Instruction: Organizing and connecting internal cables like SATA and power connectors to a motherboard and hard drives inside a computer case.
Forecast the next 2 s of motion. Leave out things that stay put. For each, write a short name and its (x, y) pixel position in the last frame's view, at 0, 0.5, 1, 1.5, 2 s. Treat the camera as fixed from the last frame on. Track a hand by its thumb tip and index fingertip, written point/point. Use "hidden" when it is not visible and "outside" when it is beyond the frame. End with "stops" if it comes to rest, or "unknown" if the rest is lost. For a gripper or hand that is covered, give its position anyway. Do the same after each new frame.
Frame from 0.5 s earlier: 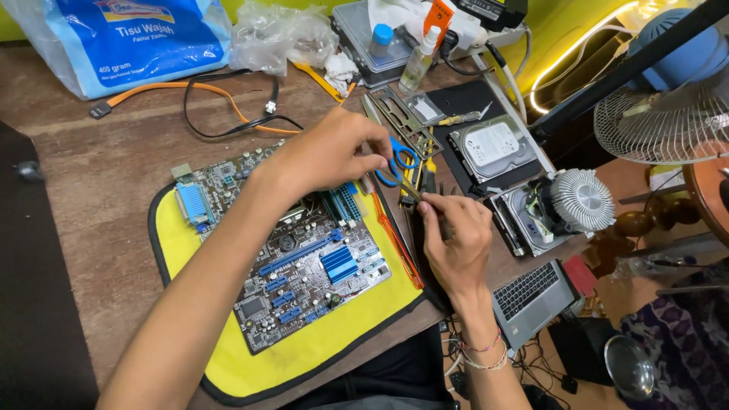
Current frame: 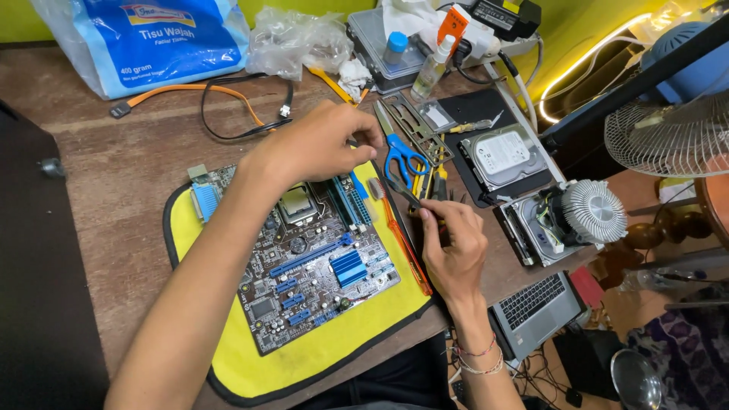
metal tweezers: (407, 196) (407, 210) (417, 228) stops
left hand: (376, 154)/(379, 158) (404, 183)/(391, 197) (379, 155)/(384, 150) (385, 182)/(387, 177) (397, 200)/(400, 200)
right hand: (428, 212)/(422, 204) (419, 214)/(419, 207) (435, 214)/(446, 202) stops

